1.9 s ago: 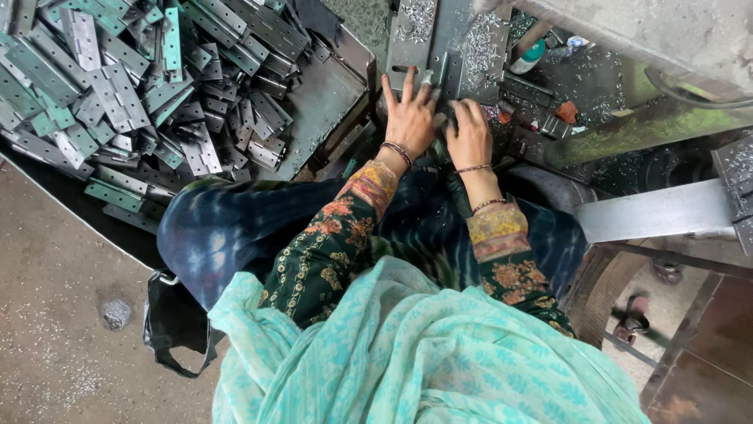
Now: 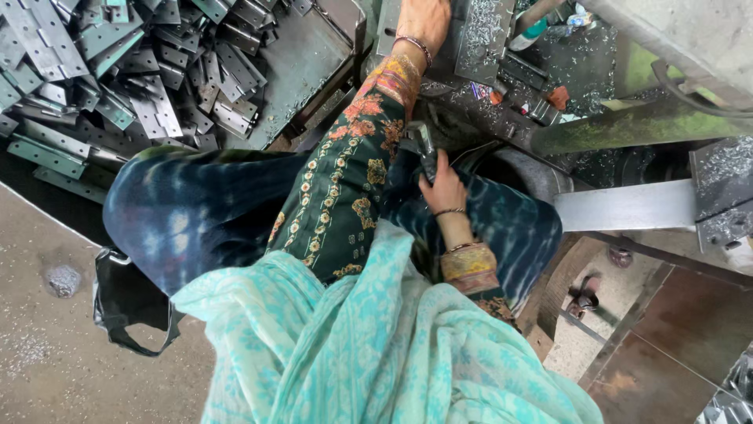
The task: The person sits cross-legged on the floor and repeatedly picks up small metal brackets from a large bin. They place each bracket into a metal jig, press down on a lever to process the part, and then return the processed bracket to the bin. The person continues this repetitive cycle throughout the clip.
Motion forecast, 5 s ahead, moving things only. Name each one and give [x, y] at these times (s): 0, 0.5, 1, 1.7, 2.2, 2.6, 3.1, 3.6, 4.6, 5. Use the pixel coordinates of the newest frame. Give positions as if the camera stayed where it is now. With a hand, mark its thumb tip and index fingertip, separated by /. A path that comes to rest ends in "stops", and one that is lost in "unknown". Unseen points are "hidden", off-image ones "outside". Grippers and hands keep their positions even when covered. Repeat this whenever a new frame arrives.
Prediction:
bent metal lever with dark grip: [426, 151] [433, 140] [421, 128] [429, 129] [441, 132] [440, 133] [440, 130] [420, 151] [438, 134] [424, 152]
steel hinge bracket: hidden hidden [234, 13] [282, 39] [439, 48] [441, 34] [441, 34] [435, 23] [449, 15] [441, 5]
right hand: [420, 175]/[442, 145] [430, 169]/[450, 135] [429, 164]/[446, 129] [429, 162]/[447, 129] [435, 164]/[455, 131] [431, 166]/[454, 133] [435, 165]/[457, 135] [414, 176]/[438, 153] [431, 170]/[456, 143] [417, 175]/[441, 150]

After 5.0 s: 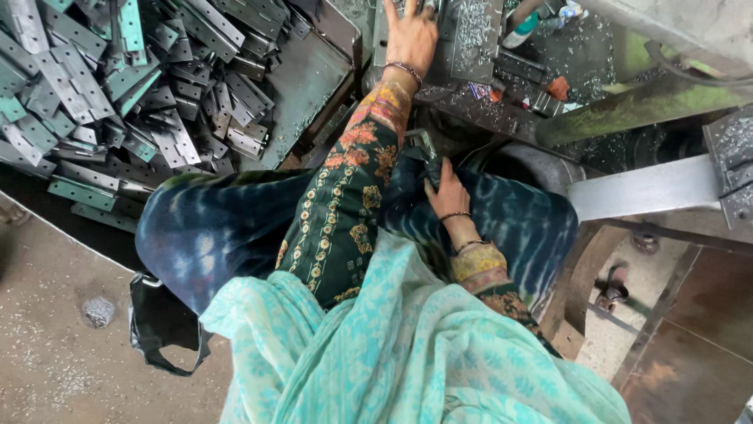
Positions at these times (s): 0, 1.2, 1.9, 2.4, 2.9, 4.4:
bent metal lever with dark grip: [429, 154] [437, 140] [426, 144] [426, 144] [421, 155] [428, 150]
steel hinge bracket: [438, 8] [431, 66] [463, 62] [431, 49] [431, 30] hidden
left hand: [427, 28]/[430, 23] [410, 99]/[417, 79] [422, 70]/[425, 48] [428, 88]/[420, 63] [420, 74]/[419, 60] [431, 15]/[432, 8]
right hand: [425, 177]/[447, 151] [431, 173]/[452, 148] [480, 85]/[489, 77] [436, 110]/[438, 84] [417, 184]/[438, 158] [425, 177]/[446, 154]

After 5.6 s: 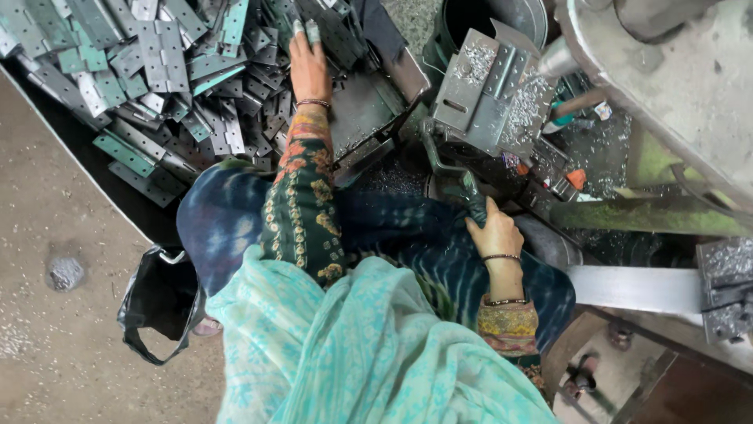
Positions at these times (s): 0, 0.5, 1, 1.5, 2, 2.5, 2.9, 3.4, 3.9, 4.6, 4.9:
bent metal lever with dark grip: [469, 188] [479, 186] [487, 191] [469, 189] [469, 189] [480, 191] [463, 211] [469, 218] [467, 208] [460, 213] [466, 202]
steel hinge bracket: [327, 33] [434, 89] [494, 113] [488, 126] [484, 130] [491, 119] [495, 111] [497, 107] [499, 93] [498, 85] [500, 72]
left hand: [314, 58]/[311, 38] [431, 106]/[432, 81] [479, 154]/[477, 138] [462, 157]/[469, 138] [464, 159]/[473, 140] [464, 143]/[471, 127] [465, 138]/[472, 125] [470, 125]/[483, 111] [477, 106]/[489, 89] [483, 93]/[488, 80] [482, 91]/[483, 79]
right hand: [466, 221]/[489, 196] [468, 219]/[491, 196] [470, 219]/[492, 196] [472, 179]/[496, 139] [463, 188]/[496, 143] [464, 220]/[493, 175] [444, 243]/[471, 216] [453, 239]/[478, 216] [453, 234]/[479, 211] [444, 234]/[469, 213] [451, 227]/[472, 213]

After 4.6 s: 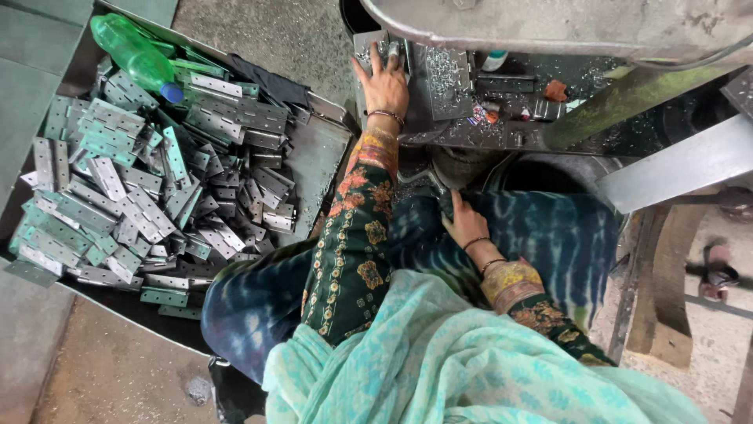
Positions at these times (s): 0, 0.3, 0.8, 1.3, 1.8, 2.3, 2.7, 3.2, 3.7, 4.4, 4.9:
bent metal lever with dark grip: [440, 188] [437, 176] [437, 171] [429, 185] [436, 186] [443, 188] [446, 177] [445, 170] [444, 168] [438, 170] [429, 168]
steel hinge bracket: [408, 58] [402, 47] [411, 112] [418, 124] [416, 94] [415, 87] [418, 72] [414, 54] [415, 43] [402, 45] [402, 45]
left hand: [398, 73]/[398, 58] [395, 72]/[392, 61] [406, 140]/[400, 124] [386, 139]/[388, 130] [414, 134]/[407, 112] [409, 120]/[409, 107] [408, 105]/[412, 90] [402, 87]/[405, 68] [403, 73]/[405, 58] [368, 111]/[364, 92] [275, 103]/[246, 117]
right hand: [440, 213]/[453, 182] [440, 204]/[454, 181] [438, 198]/[451, 172] [433, 133]/[438, 121] [429, 130]/[422, 108] [445, 214]/[459, 181] [454, 210]/[467, 180] [453, 203]/[468, 176] [454, 200]/[468, 173] [448, 199]/[462, 169] [441, 196]/[455, 161]

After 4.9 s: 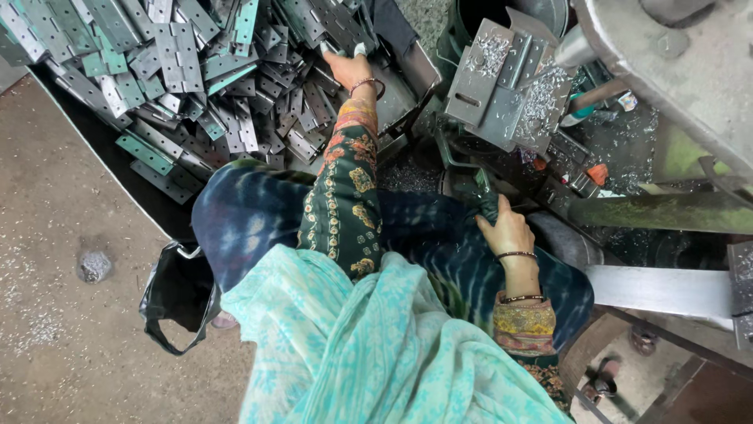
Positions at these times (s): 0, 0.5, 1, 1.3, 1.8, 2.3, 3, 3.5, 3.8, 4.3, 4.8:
bent metal lever with dark grip: [485, 188] [489, 190] [495, 192] [493, 195] [486, 199] [484, 200] [478, 205] [482, 197] [473, 198] [469, 205] [481, 196]
steel hinge bracket: [345, 31] [410, 82] [509, 110] [502, 111] [504, 100] [507, 99] [512, 93] [509, 91] [512, 86] [507, 90] [502, 93]
left hand: [360, 49]/[324, 45] [398, 94]/[368, 74] [503, 157]/[521, 140] [486, 156]/[494, 138] [490, 137]/[498, 120] [484, 128]/[489, 117] [493, 104]/[499, 92] [494, 101]/[498, 92] [492, 101]/[496, 94] [500, 83]/[503, 78] [487, 126]/[480, 113]
right hand: [477, 219]/[503, 194] [480, 217]/[505, 196] [482, 219]/[504, 200] [482, 219]/[505, 196] [475, 226]/[500, 207] [473, 236]/[497, 214] [468, 232]/[495, 211] [473, 227]/[499, 206] [460, 229]/[483, 211] [461, 223]/[485, 207] [470, 222]/[494, 206]

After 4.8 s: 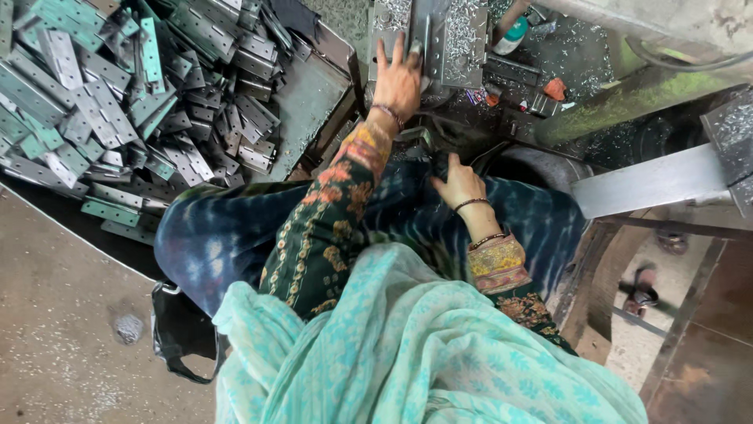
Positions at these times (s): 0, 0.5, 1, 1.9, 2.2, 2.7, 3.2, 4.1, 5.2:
bent metal lever with dark grip: [434, 151] [435, 142] [433, 137] [432, 156] [434, 161] [439, 155] [442, 159] [448, 175] [428, 130]
steel hinge bracket: [427, 40] [433, 84] [443, 61] [429, 46] [430, 50] [431, 42] [439, 33] [444, 28] outside
left hand: [423, 79]/[413, 67] [419, 104]/[418, 87] [407, 64]/[403, 43] [416, 91]/[419, 74] [413, 84]/[419, 65] [413, 77]/[421, 57] [416, 67]/[427, 47] [427, 40]/[433, 26] unknown
right hand: [432, 179]/[453, 157] [437, 162]/[455, 149] [466, 86]/[474, 78] [431, 187]/[451, 159] [434, 189]/[453, 161] [438, 186]/[459, 156] [441, 192]/[461, 164] [442, 201]/[461, 173] [436, 164]/[451, 128]

